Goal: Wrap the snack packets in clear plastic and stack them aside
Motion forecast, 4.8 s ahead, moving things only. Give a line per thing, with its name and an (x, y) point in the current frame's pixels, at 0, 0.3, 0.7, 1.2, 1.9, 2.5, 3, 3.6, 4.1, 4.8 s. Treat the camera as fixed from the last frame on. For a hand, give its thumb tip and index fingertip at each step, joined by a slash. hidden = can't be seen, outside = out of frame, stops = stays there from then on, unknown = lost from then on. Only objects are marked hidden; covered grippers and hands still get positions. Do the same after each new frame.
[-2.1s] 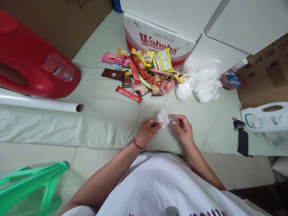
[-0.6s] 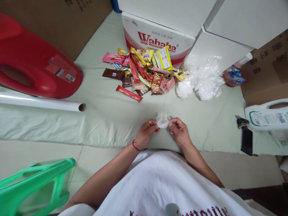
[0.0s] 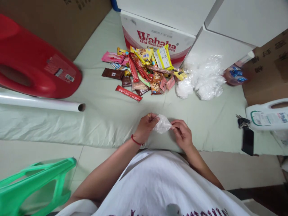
clear plastic wrap sheet: (162, 124) (164, 123) (166, 121) (167, 123) (169, 121) (166, 116) (166, 119) (175, 122) (174, 123) (165, 114)
left hand: (161, 118)/(158, 120) (160, 118)/(157, 120) (157, 119)/(155, 121) (161, 122)/(159, 124) (159, 117)/(159, 120) (155, 112)/(156, 120) (159, 119)/(163, 117) (177, 134)/(174, 122) (174, 125)/(172, 127) (143, 105)/(143, 110)
right hand: (173, 128)/(170, 128) (172, 128)/(176, 116) (176, 117)/(173, 119) (175, 122)/(176, 123) (174, 123)/(173, 123) (182, 123)/(181, 121) (174, 120)/(171, 121) (179, 118)/(176, 118) (179, 120)/(176, 119) (189, 123)/(187, 123)

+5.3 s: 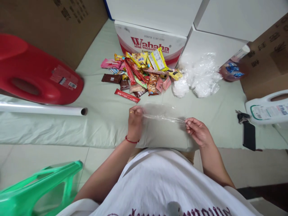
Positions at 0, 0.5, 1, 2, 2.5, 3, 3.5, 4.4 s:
clear plastic wrap sheet: (162, 114) (164, 116) (159, 119) (154, 128) (162, 129) (157, 126) (165, 125) (164, 121)
right hand: (186, 122)/(185, 122) (193, 123)/(192, 123) (184, 126)/(183, 127) (179, 119)/(179, 120) (169, 110)/(167, 107) (177, 109)/(177, 111) (185, 109)/(184, 111) (140, 148)/(140, 147)

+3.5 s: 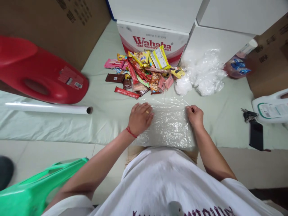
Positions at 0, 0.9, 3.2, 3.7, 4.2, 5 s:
small pink snack packet: (166, 82) (166, 82) (163, 80) (169, 80) (172, 96) (162, 112)
left hand: (149, 111)/(151, 107) (148, 94)/(147, 95) (145, 110)/(147, 101) stops
right hand: (188, 107)/(187, 109) (143, 145)/(143, 145) (156, 81)/(163, 83) (165, 81)/(171, 79) (170, 98)/(170, 91) (163, 116)/(160, 108)

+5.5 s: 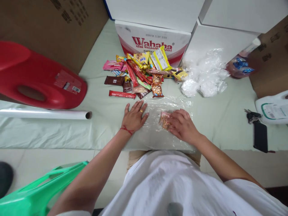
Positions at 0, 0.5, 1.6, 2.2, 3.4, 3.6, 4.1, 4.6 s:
clear plastic wrap sheet: (167, 122) (167, 122) (166, 121) (164, 118) (176, 119) (180, 114) (175, 122) (174, 124)
right hand: (169, 128)/(165, 119) (174, 129)/(170, 120) (169, 120)/(165, 114) (181, 130)/(179, 121) (177, 143)/(169, 144) (173, 146)/(167, 149) (170, 151)/(160, 149) (179, 145)/(165, 143)

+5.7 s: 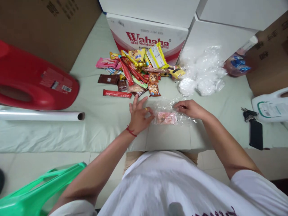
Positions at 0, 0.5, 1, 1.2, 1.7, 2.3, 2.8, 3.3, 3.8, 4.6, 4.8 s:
clear plastic wrap sheet: (168, 114) (166, 113) (167, 113) (171, 113) (171, 113) (169, 116) (159, 115) (158, 116) (161, 117) (172, 119) (173, 120)
left hand: (154, 114)/(151, 113) (140, 110)/(139, 116) (144, 116)/(142, 111) (169, 125)/(173, 118) (169, 121)/(172, 112) (166, 118)/(168, 113) (144, 110)/(139, 103) unknown
right hand: (177, 110)/(174, 109) (181, 112)/(180, 111) (185, 118)/(184, 115) (186, 118)/(185, 115) (170, 102)/(171, 96) (170, 106)/(170, 107) (164, 124)/(157, 119) (163, 128)/(154, 122) (166, 128)/(157, 123) (182, 118)/(185, 119) (186, 121)/(187, 120)

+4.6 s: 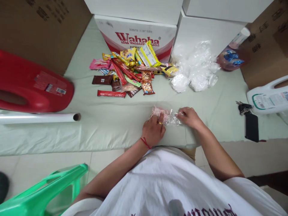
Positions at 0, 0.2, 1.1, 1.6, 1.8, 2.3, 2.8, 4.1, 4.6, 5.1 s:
clear plastic wrap sheet: (166, 116) (167, 117) (155, 113) (162, 113) (163, 114) (164, 111) (183, 113) (222, 59) stops
small pink snack packet: (160, 115) (160, 115) (153, 113) (160, 113) (162, 114) (164, 112) (184, 113) (222, 59) stops
clear plastic wrap sheet: hidden hidden hidden hidden hidden hidden hidden (199, 78) (199, 81) (180, 105)
left hand: (163, 126)/(162, 114) (162, 125)/(163, 114) (152, 129)/(158, 128) (160, 127)/(163, 113) (158, 129)/(163, 112) (160, 111)/(162, 111) (161, 119)/(160, 122) (124, 128)/(125, 126) (124, 128)/(125, 127) (155, 125)/(155, 124)
right hand: (177, 114)/(180, 116) (180, 117)/(182, 116) (153, 118)/(151, 115) (158, 137)/(154, 134) (173, 131)/(169, 130) (178, 117)/(173, 113) (184, 115)/(184, 112) unknown

